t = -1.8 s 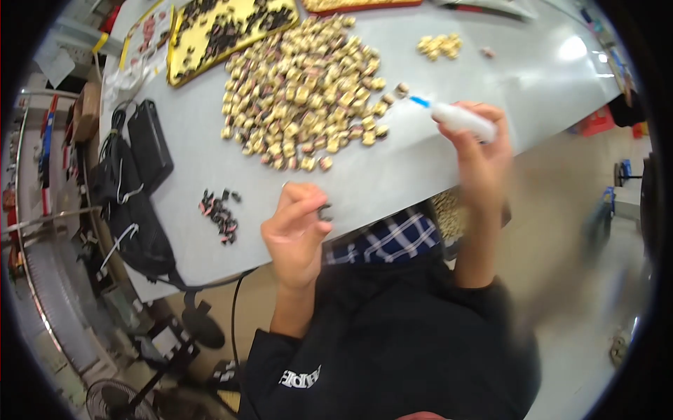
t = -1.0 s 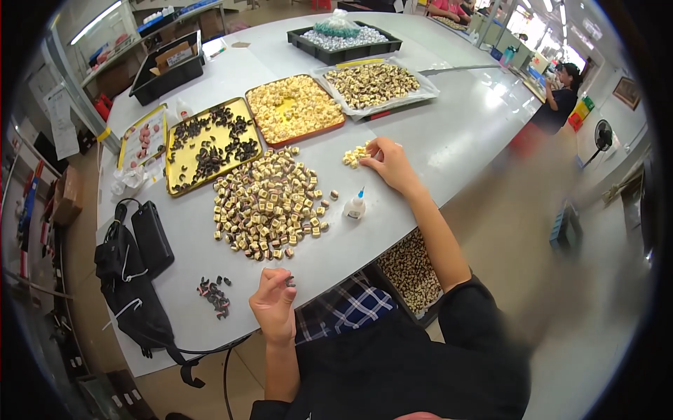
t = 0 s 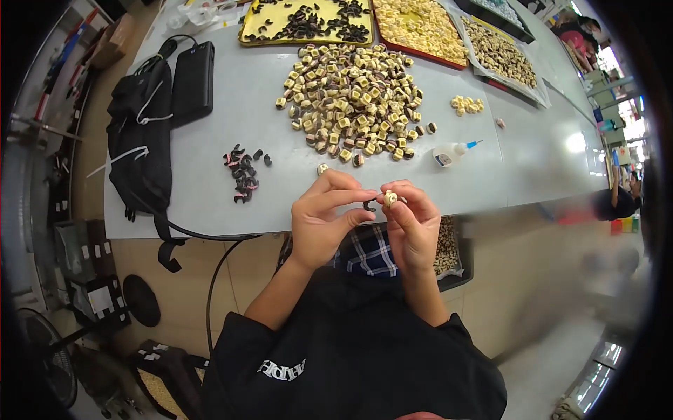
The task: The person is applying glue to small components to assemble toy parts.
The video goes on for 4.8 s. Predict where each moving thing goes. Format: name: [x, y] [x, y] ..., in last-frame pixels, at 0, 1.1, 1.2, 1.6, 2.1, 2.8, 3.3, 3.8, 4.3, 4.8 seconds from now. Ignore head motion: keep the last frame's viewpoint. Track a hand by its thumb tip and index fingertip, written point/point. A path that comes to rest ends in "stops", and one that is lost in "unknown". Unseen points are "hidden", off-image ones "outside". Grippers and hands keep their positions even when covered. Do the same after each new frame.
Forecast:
black C-shaped toy part: [369, 205] [385, 209] [395, 204] [421, 196] [396, 208] [415, 202] [430, 197] [431, 208] [423, 202] [402, 191]
cream toy head: [390, 198] [391, 213] [401, 208] [425, 198] [401, 211] [419, 206] [434, 202] [433, 214] [429, 199] [407, 188]
left hand: [375, 219]/[372, 196] [378, 223]/[384, 201] [376, 221]/[377, 197] [369, 210]/[369, 196] [369, 218]/[373, 204] [363, 212]/[369, 199] [365, 206]/[373, 193] [367, 210]/[376, 198] stops
right hand: [389, 208]/[391, 191] [399, 218]/[387, 198] [406, 215]/[392, 196] [430, 205]/[420, 184] [403, 215]/[396, 200] [409, 210]/[400, 204] [444, 211]/[430, 181] [439, 216]/[428, 175] [452, 197]/[418, 176] [410, 192]/[407, 174]

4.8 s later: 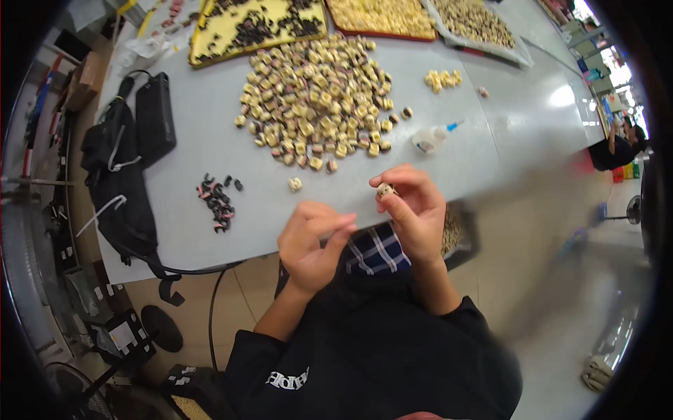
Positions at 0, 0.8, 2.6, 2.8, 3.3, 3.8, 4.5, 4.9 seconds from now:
left hand: [349, 223]/[347, 217] [328, 209]/[321, 212] [268, 314]/[286, 295] [281, 318]/[297, 293] [319, 308]/[316, 283] [317, 311]/[318, 284] [223, 228]/[214, 212] [232, 229]/[222, 219]
right hand: [389, 195]/[384, 175] [363, 94]/[369, 78] [384, 101]/[382, 88] [383, 102]/[380, 89] [385, 100]/[382, 88] [385, 102]/[381, 87] [384, 103]/[381, 93] [393, 104]/[389, 96]

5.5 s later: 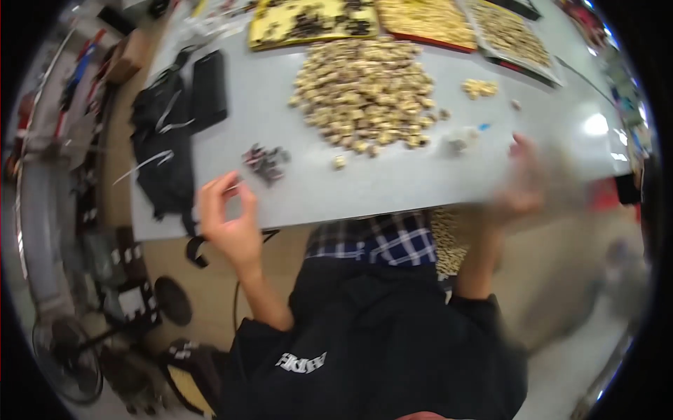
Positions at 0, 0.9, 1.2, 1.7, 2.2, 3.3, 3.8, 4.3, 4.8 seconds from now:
black C-shaped toy part: [236, 186] [209, 193] [225, 179] [226, 180] [223, 180] hidden [195, 198] [258, 191] [343, 186]
small pink-white wad: [515, 105] [535, 145] [326, 223] [309, 220] [308, 214] [368, 194] [512, 164] [520, 124] [518, 125]
left hand: [242, 187]/[235, 176] [217, 195]/[204, 186] [230, 181]/[217, 175] [233, 181]/[218, 176] [229, 182]/[215, 177] [223, 189]/[206, 186] [196, 206]/[189, 199] [255, 203]/[245, 188] [342, 198]/[335, 183]
right hand: [514, 145]/[519, 135] [534, 155]/[542, 149] [352, 229]/[339, 221] [332, 223]/[313, 217] [332, 214]/[315, 209] [389, 196]/[378, 189] [516, 168]/[519, 164] [528, 134]/[531, 121] [456, 159]/[478, 130]

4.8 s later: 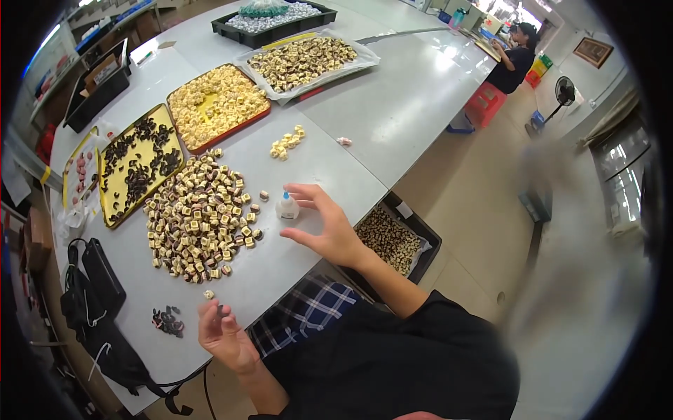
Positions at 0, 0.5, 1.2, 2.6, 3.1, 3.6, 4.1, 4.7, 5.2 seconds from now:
glue bottle with blue nozzle: [287, 208] [286, 206] [288, 230] [278, 242] [282, 241] [279, 241] [284, 233] [272, 235] [261, 245]
black C-shaped toy part: [221, 309] [236, 301] [235, 298] [250, 301] [253, 299] [253, 298] [242, 298] [229, 295] [227, 292]
left hand: [226, 318]/[214, 310] [243, 305]/[231, 295] [246, 299]/[218, 286] [267, 313]/[220, 282] [270, 311]/[225, 279] [270, 311]/[225, 279] [261, 311]/[212, 278] [240, 307]/[202, 274] [239, 301]/[202, 276]
right hand: [291, 227]/[293, 188] [286, 216]/[283, 193] [297, 219]/[281, 215] [295, 229]/[276, 235] [307, 226]/[280, 228] [308, 225]/[278, 227] [312, 216]/[283, 217] [286, 242]/[283, 217] [289, 167]/[290, 156]

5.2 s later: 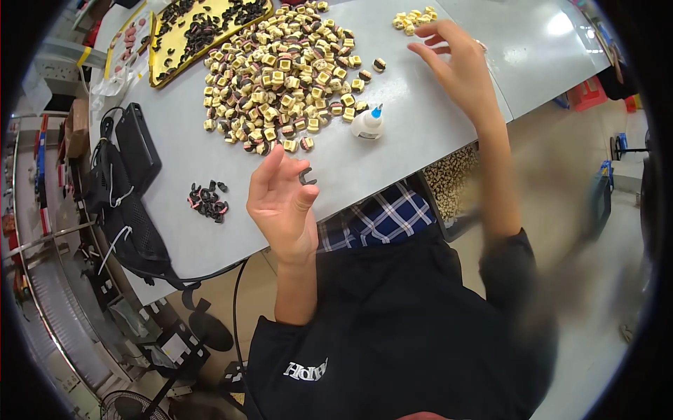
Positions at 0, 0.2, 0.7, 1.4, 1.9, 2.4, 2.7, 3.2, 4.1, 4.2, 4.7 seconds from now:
black C-shaped toy part: [305, 176] [308, 176] [297, 186] [323, 209] [343, 211] [358, 214] [365, 210] [369, 208] [364, 205] stops
cream toy head: hidden hidden [456, 59] [340, 207] [354, 209] [366, 213] [370, 211] [376, 210] [372, 227] [369, 227] [367, 202]
left hand: [319, 191]/[273, 147] [323, 189]/[275, 145] [302, 210]/[271, 155] [321, 246]/[303, 181] [358, 233]/[332, 190] [372, 229]/[353, 191] [375, 246]/[358, 191] [376, 226]/[365, 192] [374, 226]/[359, 230] [374, 226]/[361, 226] [371, 221]/[359, 187]
right hand: [419, 45]/[422, 34] [407, 29]/[416, 20] [462, 67]/[457, 49] [353, 209]/[351, 175] [363, 209]/[352, 171] [374, 218]/[356, 176] [377, 216]/[364, 169] [380, 209]/[381, 156] [376, 232]/[408, 172] [372, 226]/[400, 168] [380, 197]/[379, 172]

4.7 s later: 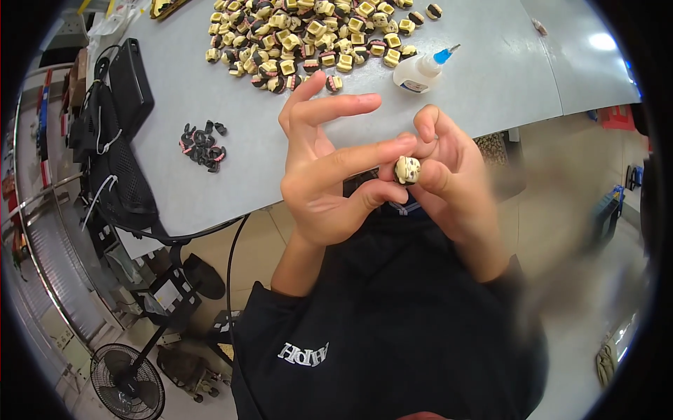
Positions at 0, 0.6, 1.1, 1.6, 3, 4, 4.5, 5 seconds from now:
black C-shaped toy part: [400, 170] [422, 196] hidden hidden hidden hidden hidden hidden
cream toy head: [408, 170] [412, 200] [301, 134] [252, 75] hidden hidden hidden hidden
left hand: [409, 196]/[398, 149] [412, 202]/[414, 180] [330, 150]/[301, 126] [256, 90]/[236, 79] [218, 138]/[209, 116] [221, 131]/[213, 124] [190, 163]/[184, 154] [197, 170]/[202, 150]
right hand: [434, 170]/[426, 134] [417, 212]/[462, 150] [569, 374]/[541, 366] [564, 377]/[539, 368] [581, 345]/[548, 354] [566, 409]/[535, 414] [503, 165]/[496, 143] [415, 92]/[444, 47]

